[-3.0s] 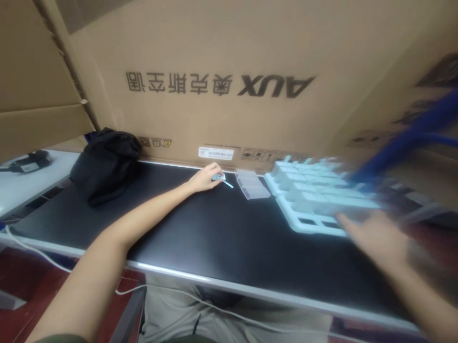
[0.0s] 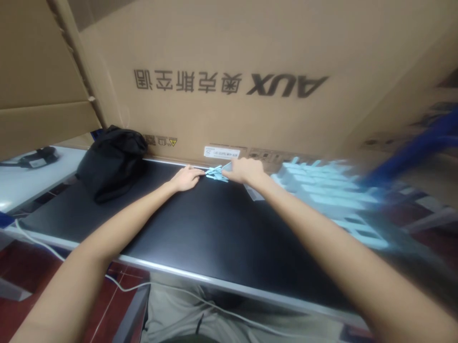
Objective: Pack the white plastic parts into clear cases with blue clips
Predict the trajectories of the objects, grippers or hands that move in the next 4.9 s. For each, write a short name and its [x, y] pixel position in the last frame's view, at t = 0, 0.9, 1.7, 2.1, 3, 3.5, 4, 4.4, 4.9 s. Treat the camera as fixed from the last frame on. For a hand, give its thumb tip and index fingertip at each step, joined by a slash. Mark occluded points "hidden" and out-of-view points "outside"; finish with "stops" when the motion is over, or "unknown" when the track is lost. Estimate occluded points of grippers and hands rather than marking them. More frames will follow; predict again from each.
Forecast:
clear plastic case: [229, 169] [222, 173] [191, 179] [192, 172] [187, 167] stops
clear plastic case: hidden hidden hidden [339, 208] [339, 208] [340, 212] [340, 212] [349, 210] [384, 207]
left hand: [198, 177]/[206, 176] [199, 178]/[205, 175] [188, 173]/[188, 173] [188, 173]/[189, 173] [184, 171]/[187, 166] [184, 172]/[188, 164] [185, 172]/[189, 166] stops
right hand: [223, 171]/[233, 165] [217, 173]/[228, 169] [194, 182]/[196, 177] [283, 171]/[286, 168] [342, 207]/[351, 198] [321, 214]/[341, 219] [318, 209]/[346, 211] [330, 205]/[354, 209] [367, 198]/[396, 198]

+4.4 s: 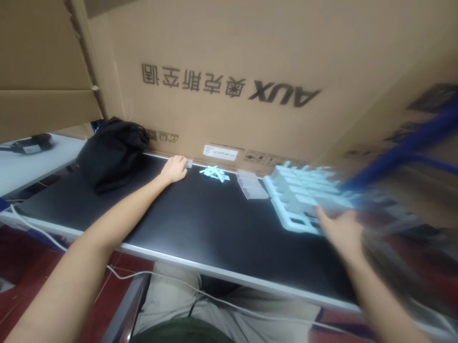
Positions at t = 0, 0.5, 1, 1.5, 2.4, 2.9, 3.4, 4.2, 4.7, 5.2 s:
clear plastic case: [331, 209] [360, 206] [267, 164] [229, 165] [220, 161] [216, 161] [222, 165] [220, 170] [189, 186] [183, 174]
left hand: [185, 169]/[188, 164] [186, 168]/[190, 164] [190, 170]/[194, 169] [202, 177]/[206, 176] [197, 174]/[200, 169] [198, 176]/[205, 171] [199, 176]/[206, 172] [187, 165]/[188, 159] [196, 176]/[195, 167] [187, 168]/[185, 161]
right hand: [315, 206]/[335, 210] [346, 200]/[369, 201] [256, 168]/[263, 163] [225, 171]/[236, 159] [215, 167]/[222, 159] [211, 166]/[220, 161] [219, 172]/[224, 167] [216, 177]/[219, 167] [199, 188]/[199, 174] [305, 187]/[314, 187]

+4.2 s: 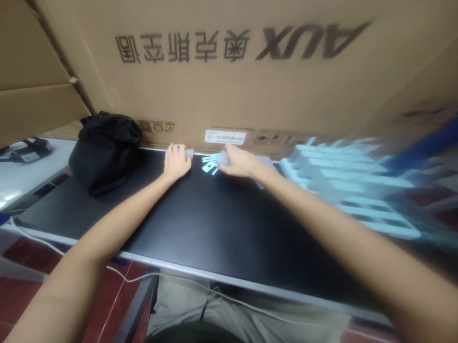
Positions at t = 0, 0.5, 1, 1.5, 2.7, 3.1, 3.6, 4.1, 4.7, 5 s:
clear plastic case: [225, 158] [191, 180] [183, 168] [182, 162] [186, 157] stops
clear plastic case: hidden [339, 189] [339, 189] [349, 194] [312, 174] [246, 156] [231, 155] [231, 152] [236, 209] [235, 210]
left hand: [187, 157]/[187, 150] [196, 169]/[195, 158] [187, 161]/[184, 152] [181, 158]/[182, 151] [217, 176]/[216, 173] [212, 177]/[215, 177] [214, 180]/[219, 179] [216, 177]/[219, 175] [217, 171]/[210, 164] [202, 160]/[204, 158]
right hand: [220, 168]/[223, 155] [201, 182]/[199, 166] [337, 170]/[351, 169] [321, 197]/[347, 207] [302, 174]/[299, 172] [241, 164]/[249, 151] [227, 158]/[235, 149] [223, 159]/[232, 145] [229, 217]/[227, 196] [226, 216]/[225, 197]

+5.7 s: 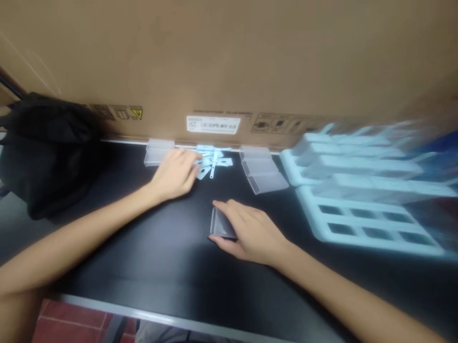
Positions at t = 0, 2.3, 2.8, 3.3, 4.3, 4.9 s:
clear plastic case: [223, 223] [161, 169] stops
clear plastic case: [408, 193] [406, 200] [417, 196] [337, 174] [216, 141] [186, 144]
left hand: [197, 170]/[202, 162] [163, 179]/[163, 163] stops
right hand: [213, 232]/[213, 204] [369, 195]/[404, 195] [382, 187]/[411, 195] unknown

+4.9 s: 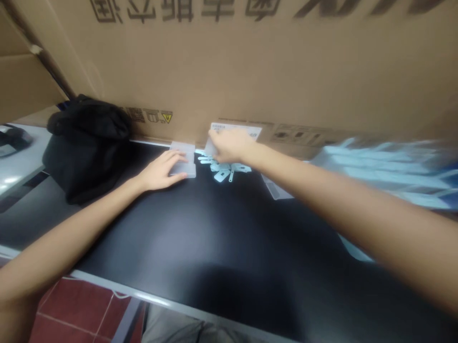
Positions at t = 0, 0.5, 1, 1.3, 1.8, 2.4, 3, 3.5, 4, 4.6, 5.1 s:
clear plastic case: [213, 146] [202, 152] [220, 139] [223, 145] [233, 153] [232, 154] [222, 148] [215, 153] [212, 150] stops
right hand: [217, 156]/[212, 138] [212, 159]/[202, 143] [229, 152]/[220, 135] [233, 155]/[221, 140] [244, 162]/[232, 152] [243, 163]/[232, 152] [232, 158]/[223, 145] [221, 164]/[214, 155] [217, 161]/[211, 151] [220, 160]/[211, 153] [213, 163]/[210, 152]

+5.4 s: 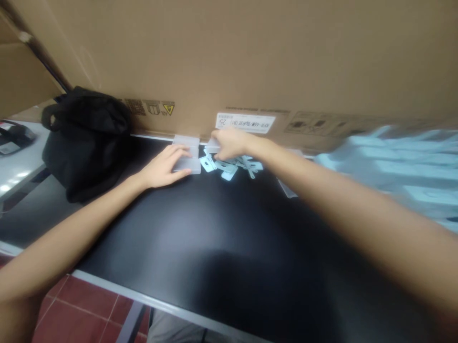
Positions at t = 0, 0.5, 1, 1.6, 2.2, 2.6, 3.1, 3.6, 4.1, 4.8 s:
clear plastic case: [214, 145] [211, 143] [206, 141] [204, 142] [207, 146] [222, 133] [223, 138] [216, 150] [239, 150] [291, 145]
left hand: [190, 173]/[192, 158] [190, 173]/[192, 159] [190, 173]/[192, 158] [190, 173]/[192, 158] [191, 173]/[192, 159] [191, 173]/[192, 159] [190, 172]/[191, 159] [190, 172]/[191, 159] [187, 168]/[188, 155] [299, 211]/[297, 199]
right hand: [218, 159]/[214, 146] [217, 156]/[213, 143] [211, 154]/[207, 143] [211, 155]/[210, 139] [215, 160]/[211, 148] [233, 147]/[223, 134] [229, 151]/[225, 140] [225, 164]/[218, 150] [242, 159]/[238, 146] [288, 152]/[278, 130]

